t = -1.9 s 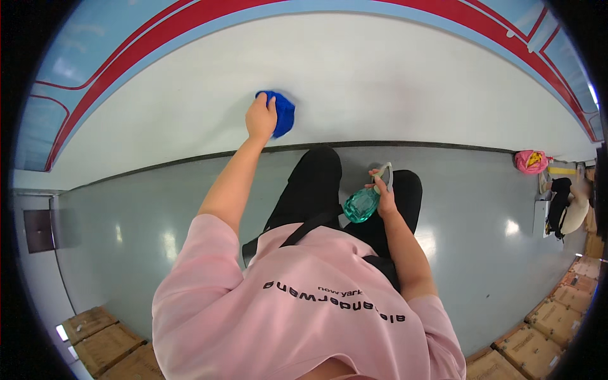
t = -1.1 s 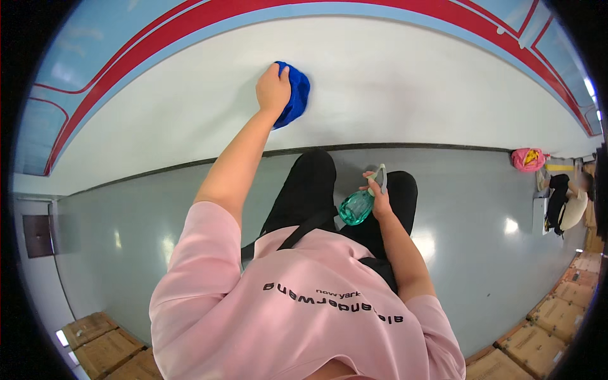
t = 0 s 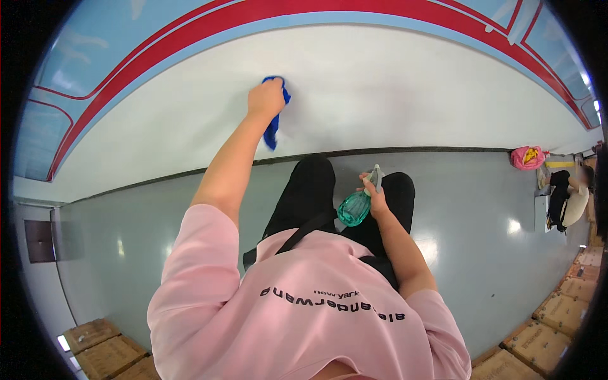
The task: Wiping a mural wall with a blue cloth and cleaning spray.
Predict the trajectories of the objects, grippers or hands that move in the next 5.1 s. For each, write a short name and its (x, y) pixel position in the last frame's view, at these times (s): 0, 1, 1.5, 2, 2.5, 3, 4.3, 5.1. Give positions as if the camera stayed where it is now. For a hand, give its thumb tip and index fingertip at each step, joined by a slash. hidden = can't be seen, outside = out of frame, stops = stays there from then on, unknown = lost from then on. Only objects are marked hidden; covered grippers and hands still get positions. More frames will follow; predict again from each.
blue cleaning cloth: (275, 112) (275, 78) (323, 89) (154, 96) (246, 66) (262, 168) (372, 189) (342, 193)
green spray bottle: (356, 206) (358, 204) (360, 205) (360, 205) (361, 204) (358, 204) (349, 218) (323, 227)
left hand: (277, 89)/(273, 89) (299, 63)/(290, 64) (301, 77)/(299, 69) (156, 80)/(151, 82) (273, 56)/(265, 47) (239, 165)/(237, 157) (343, 230)/(357, 182) (319, 229)/(319, 215)
right hand: (362, 179)/(360, 174) (364, 179)/(361, 174) (368, 181)/(366, 175) (366, 179)/(365, 174) (363, 178)/(363, 173) (364, 179)/(364, 174) (342, 228)/(359, 187) (341, 218)/(346, 179)

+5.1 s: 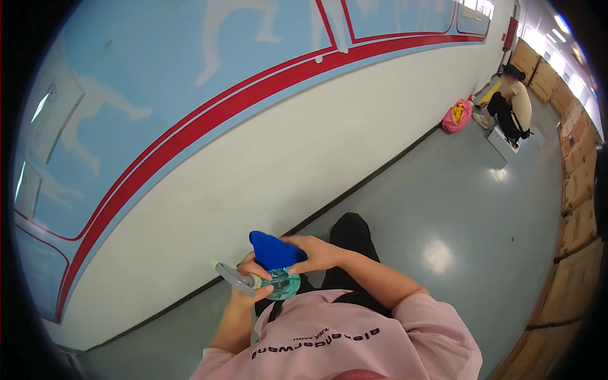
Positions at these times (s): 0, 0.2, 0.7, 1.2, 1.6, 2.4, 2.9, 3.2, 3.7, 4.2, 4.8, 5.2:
blue cleaning cloth: (275, 251) (294, 246) (305, 149) (288, 81) (331, 118) (277, 233) (296, 243) (323, 276) hidden hidden (340, 217) (347, 193)
green spray bottle: (273, 283) (274, 277) (260, 285) (263, 291) (259, 278) (279, 261) (279, 282) (272, 285) (290, 279) (284, 254) (299, 261) (319, 255)
gray case with black handle: hidden hidden hidden (307, 272) (307, 272) hidden hidden (315, 284) (299, 344) (329, 324) (359, 244) (359, 244)
left hand: (270, 287)/(264, 275) (272, 282)/(266, 273) (247, 282)/(241, 268) (264, 289)/(253, 281) (261, 280)/(252, 276) (286, 261)/(263, 227) (280, 279)/(261, 242) (273, 283)/(260, 252) (291, 283)/(287, 247) (288, 255)/(267, 225) (298, 257)/(273, 228) (319, 247)/(306, 217)
right hand: (287, 271)/(275, 239) (301, 247)/(300, 236) (302, 152)/(315, 130) (299, 75)/(293, 66) (337, 119)/(343, 113) (286, 238)/(278, 239) (299, 236)/(296, 232) (320, 274)/(322, 274) (295, 350)/(294, 348) (333, 337)/(337, 338) (334, 219)/(337, 210) (340, 190)/(337, 190)

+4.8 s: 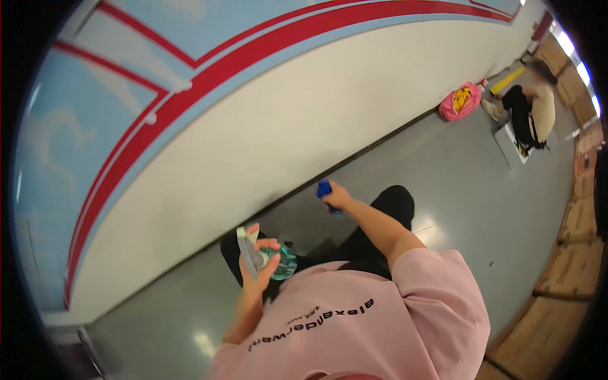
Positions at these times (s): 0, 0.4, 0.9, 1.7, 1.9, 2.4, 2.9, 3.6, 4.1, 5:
blue cleaning cloth: (326, 195) (332, 188) (346, 193) (309, 211) (315, 208) (344, 177) (323, 107) (343, 97) (333, 108) (321, 107)
green spray bottle: (274, 260) (288, 263) (293, 266) (308, 261) (312, 258) (314, 243) stops
left hand: (274, 256)/(255, 229) (290, 256)/(281, 231) (294, 259)/(278, 228) (313, 252)/(303, 225) (319, 247)/(310, 221) (317, 234)/(308, 211) (319, 236)/(313, 213) (316, 233)/(310, 209) stops
right hand: (320, 198)/(325, 187) (324, 186)/(323, 180) (332, 188)/(342, 185) (309, 221)/(300, 207) (315, 219)/(305, 204) (342, 164)/(351, 158) (320, 128)/(321, 120) (334, 112)/(339, 106) (323, 124)/(330, 113) (305, 124)/(317, 113)

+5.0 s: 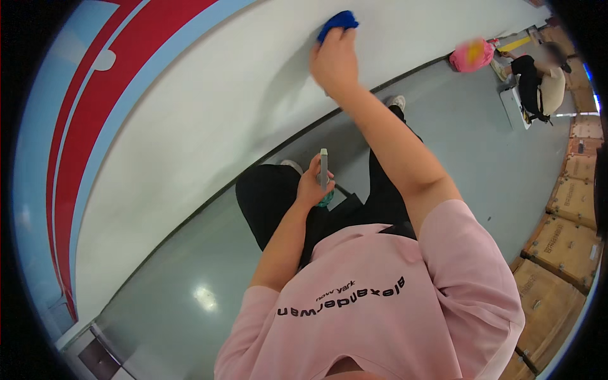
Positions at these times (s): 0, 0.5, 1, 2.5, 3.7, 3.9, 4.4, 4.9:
blue cleaning cloth: (337, 26) (315, 34) (289, 40) (239, 95) (231, 84) (244, 88) (277, 69) (294, 94)
green spray bottle: (324, 190) (323, 185) (322, 188) (331, 180) (330, 182) (329, 182) (331, 183) (326, 183)
right hand: (315, 46)/(332, 33) (317, 60)/(316, 48) (295, 64)/(293, 52) (260, 109)/(253, 103) (254, 93)/(246, 89) (264, 95)/(258, 90) (288, 83)/(284, 77) (304, 94)/(302, 87)

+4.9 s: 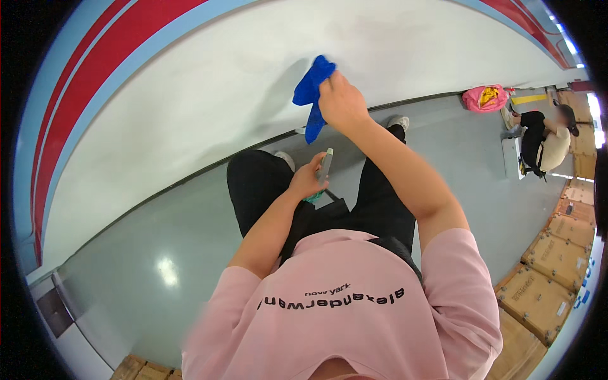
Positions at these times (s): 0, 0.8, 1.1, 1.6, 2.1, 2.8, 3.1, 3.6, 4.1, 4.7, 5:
blue cleaning cloth: (313, 91) (337, 84) (320, 87) (307, 87) (300, 106) (375, 90) (360, 84) (331, 120) (344, 97) (343, 119) (343, 157)
right hand: (322, 95)/(322, 87) (338, 76)/(349, 68) (328, 66)/(330, 71) (318, 69)/(325, 70) (296, 85)/(309, 82) (383, 78)/(390, 76) (359, 75)/(366, 79) (330, 104)/(339, 99) (349, 81)/(357, 82) (349, 104)/(354, 106) (341, 157)/(343, 152)

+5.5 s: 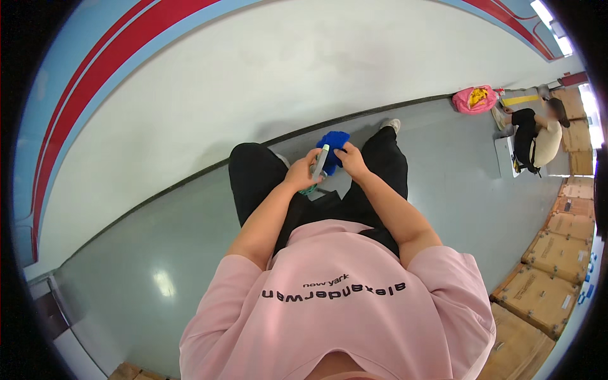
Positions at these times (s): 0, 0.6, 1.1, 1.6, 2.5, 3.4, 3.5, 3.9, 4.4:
blue cleaning cloth: (332, 150) (331, 149) (299, 87) (299, 84) (306, 87) (301, 89) (300, 90) (319, 97) (331, 93)
right hand: (331, 151)/(326, 145) (328, 150)/(328, 144) (297, 69)/(305, 75) (302, 65)/(307, 73) (308, 69)/(312, 78) (309, 65)/(310, 73) (308, 66)/(308, 74) (325, 77)/(326, 82) (340, 69)/(345, 77)

